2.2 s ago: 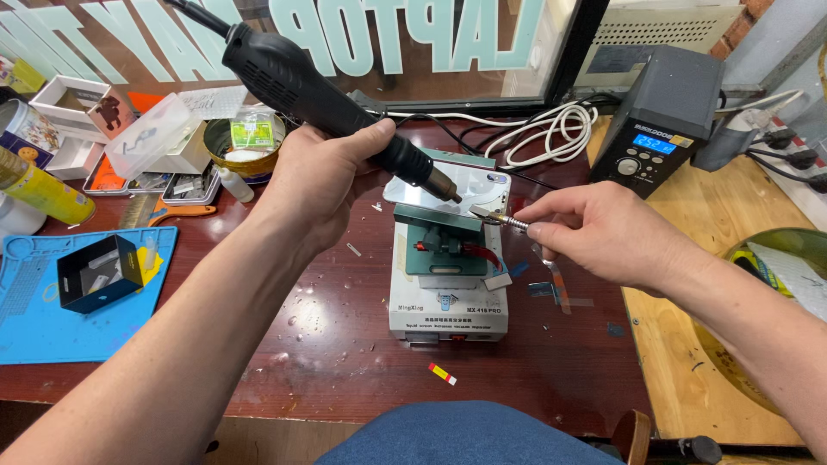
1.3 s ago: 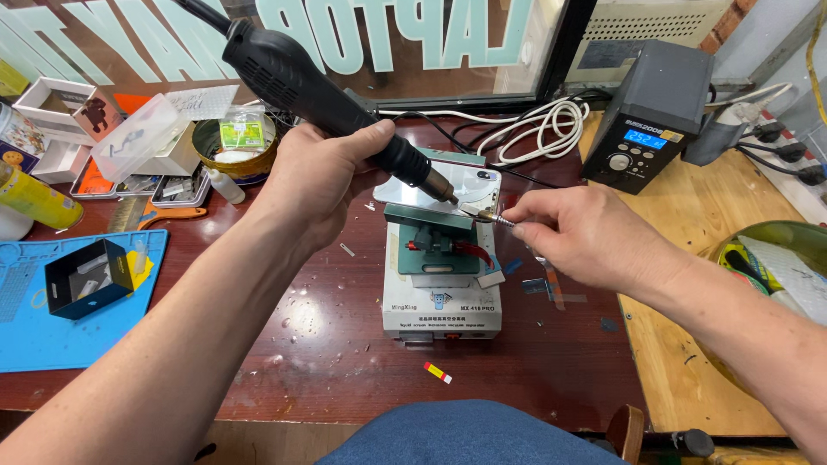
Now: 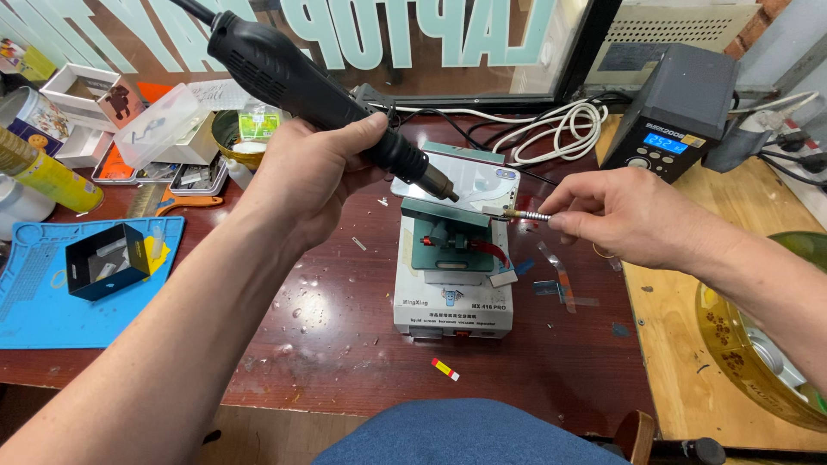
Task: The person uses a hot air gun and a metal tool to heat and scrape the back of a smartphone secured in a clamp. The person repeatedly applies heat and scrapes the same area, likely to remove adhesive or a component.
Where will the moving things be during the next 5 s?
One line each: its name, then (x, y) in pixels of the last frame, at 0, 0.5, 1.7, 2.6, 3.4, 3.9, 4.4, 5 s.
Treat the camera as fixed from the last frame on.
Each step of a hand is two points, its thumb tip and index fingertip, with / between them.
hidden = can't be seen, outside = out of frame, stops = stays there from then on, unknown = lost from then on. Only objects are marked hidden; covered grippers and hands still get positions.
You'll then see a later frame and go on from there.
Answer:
black hot air gun: (317, 101) (326, 101) (342, 104) (336, 97) (351, 102) (358, 102) (355, 104) (256, 123)
metal scraper tool: (532, 216) (533, 217) (518, 203) (522, 201) (524, 201) (523, 204) stops
left hand: (379, 116)/(367, 116) (386, 121)/(380, 123) (401, 123)/(393, 125) (397, 116)/(386, 119) (411, 123)/(398, 127) (416, 124)/(402, 125) (413, 127)/(395, 126) (317, 131)/(313, 134)
right hand: (549, 220)/(548, 219) (550, 222)/(552, 221) (544, 209)/(536, 200) (547, 207)/(541, 205) (552, 201)/(547, 199) (549, 202)/(547, 204) (545, 205)/(542, 208) (547, 208)/(547, 213)

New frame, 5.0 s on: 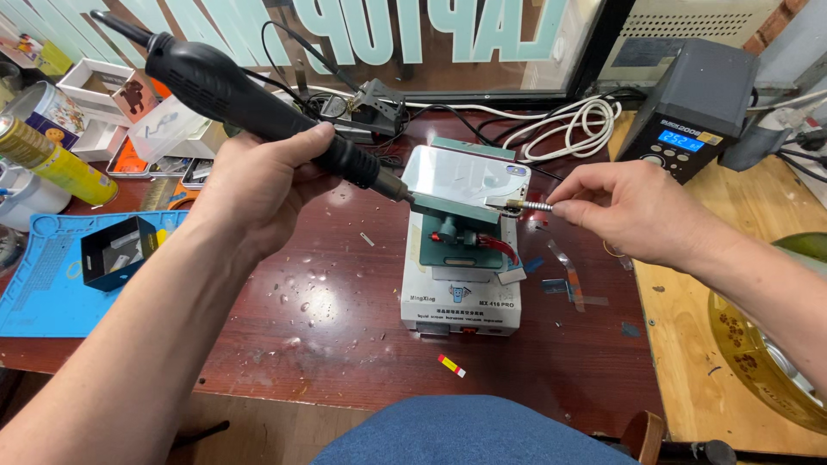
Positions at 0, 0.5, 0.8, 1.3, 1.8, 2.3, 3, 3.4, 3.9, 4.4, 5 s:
black hot air gun: (265, 116) (335, 90) (348, 93) (359, 89) (360, 89) (357, 90) (360, 90) (294, 85) (251, 133) (264, 129) (268, 126)
metal scraper tool: (532, 205) (533, 209) (529, 208) (529, 211) (529, 210) (524, 208) (525, 208) (524, 217) (526, 206) (533, 208) (517, 217)
left hand: (325, 125)/(321, 128) (396, 107)/(387, 112) (409, 112)/(400, 116) (418, 113)/(408, 115) (419, 116)/(410, 119) (415, 117)/(408, 117) (417, 116)/(405, 113) (354, 103)/(349, 104) (308, 141)/(307, 145) (325, 137)/(322, 143) (327, 134)/(326, 140)
right hand: (556, 206)/(556, 210) (553, 209)/(555, 211) (554, 208)/(555, 210) (544, 210)/(547, 213) (549, 210)/(554, 212) (541, 209)/(544, 210) (544, 209)/(541, 214) (548, 221)/(542, 225) (547, 218)/(558, 214) (561, 225)/(567, 216) (530, 227)/(535, 219)

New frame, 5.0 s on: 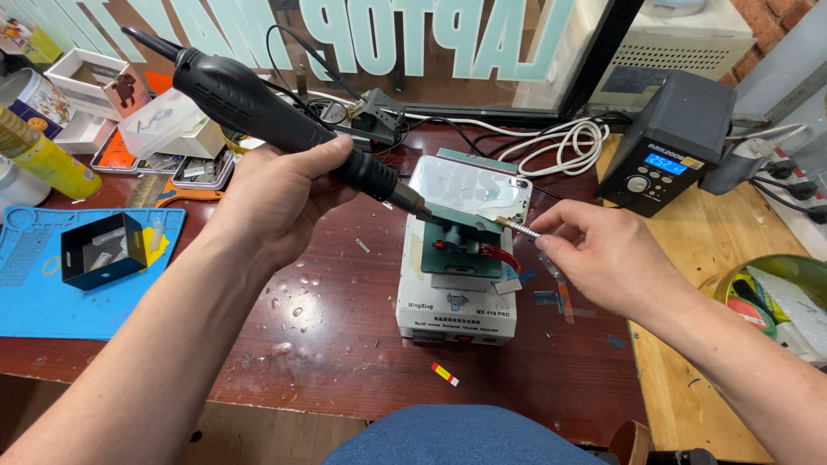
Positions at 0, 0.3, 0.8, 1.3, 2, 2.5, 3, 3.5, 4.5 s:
black hot air gun: (284, 127) (304, 112) (353, 90) (380, 74) (429, 61) (469, 52) (416, 61) (395, 71) (389, 76)
metal scraper tool: (521, 229) (521, 229) (515, 235) (506, 235) (513, 236) (511, 237) (514, 235) (517, 238) (506, 242)
left hand: (343, 138)/(340, 144) (360, 127)/(356, 127) (403, 107)/(392, 110) (426, 103)/(418, 103) (470, 96)/(465, 99) (509, 88)/(500, 86) (459, 101)/(451, 99) (439, 111)/(430, 109) (434, 114)/(426, 112)
right hand: (534, 239)/(538, 231) (534, 244)/(539, 241) (528, 253)/(520, 247) (517, 254)/(514, 249) (524, 256)/(526, 266) (524, 255)/(522, 264) (528, 251)/(523, 263) (529, 254)/(527, 265) (521, 255)/(524, 268)

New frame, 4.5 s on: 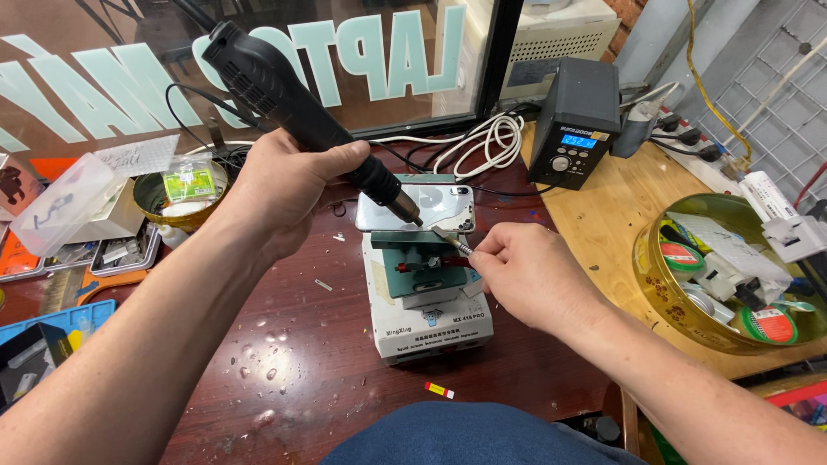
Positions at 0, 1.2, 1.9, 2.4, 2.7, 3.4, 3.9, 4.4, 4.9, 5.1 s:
black hot air gun: (306, 119) (312, 119) (309, 107) (343, 97) (353, 96) (356, 94) stops
metal scraper tool: (460, 248) (460, 247) (485, 237) (482, 233) (483, 232) (479, 232) (490, 229) stops
left hand: (361, 146)/(352, 145) (366, 148)/(357, 147) (363, 135)/(356, 137) (392, 122)/(381, 124) (398, 122)/(389, 124) (403, 120)/(390, 118) stops
right hand: (477, 256)/(483, 267) (477, 256)/(478, 268) (498, 249)/(507, 255) (496, 246)/(502, 254) (496, 246)/(504, 253) (496, 248)/(498, 263) (504, 241)/(514, 246) stops

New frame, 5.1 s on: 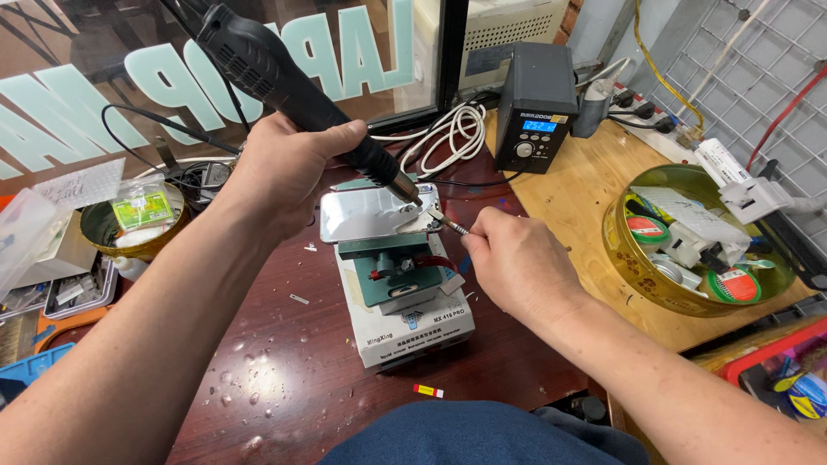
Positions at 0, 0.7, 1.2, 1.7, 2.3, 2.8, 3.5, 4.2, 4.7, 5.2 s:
black hot air gun: (306, 102) (303, 106) (312, 102) (313, 98) (308, 94) (304, 94) (260, 106) (290, 105) (312, 97) (320, 98)
metal scraper tool: (454, 226) (461, 220) (457, 221) (450, 224) (459, 222) (476, 202) (463, 228) (473, 205) (465, 206) (466, 206)
left hand: (357, 124)/(349, 122) (355, 125)/(344, 127) (364, 126)/(354, 126) (363, 120)/(354, 123) (359, 116)/(351, 121) (354, 115)/(345, 117) (315, 115)/(305, 123) (345, 121)/(335, 122) (367, 120)/(352, 118) (373, 124)/(358, 122)
right hand: (469, 235)/(480, 239) (478, 227)/(489, 225) (473, 230)/(486, 233) (468, 233)/(479, 239) (481, 231)/(485, 242) (480, 217)/(481, 221) (478, 242)/(473, 243) (496, 209)/(491, 210) (489, 211)/(488, 207) (487, 207)/(496, 206)

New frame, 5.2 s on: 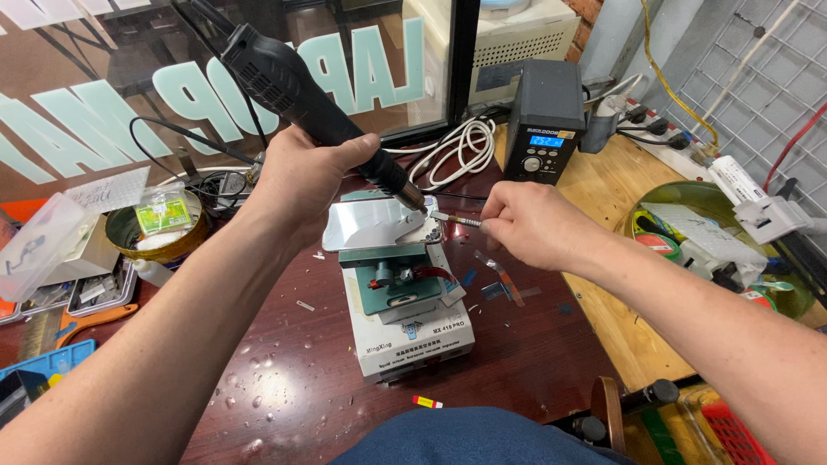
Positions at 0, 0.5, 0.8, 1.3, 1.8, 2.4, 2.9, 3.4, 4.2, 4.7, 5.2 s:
black hot air gun: (320, 115) (320, 114) (320, 112) (321, 110) (319, 114) (303, 129) (301, 129) (291, 131) (217, 151) (173, 171) (181, 154)
metal scraper tool: (464, 221) (460, 221) (460, 222) (465, 223) (465, 224) (455, 240) (451, 243) (455, 242) (441, 243) (456, 239) (465, 216)
left hand: (371, 140)/(357, 138) (371, 138)/(357, 131) (372, 136)/(358, 132) (373, 133)/(360, 133) (371, 136)/(362, 136) (354, 148)/(345, 148) (353, 150)/(344, 148) (346, 154)/(336, 152) (277, 164)/(272, 168) (236, 181)/(237, 182) (244, 159)/(245, 165)
right hand: (485, 223)/(494, 222) (481, 225)/(488, 221) (478, 227)/(482, 232) (485, 225)/(488, 231) (484, 229)/(486, 234) (473, 248)/(485, 254) (467, 249)/(475, 259) (475, 250)/(477, 255) (458, 248)/(463, 251) (475, 238)/(473, 229) (490, 220)/(488, 220)

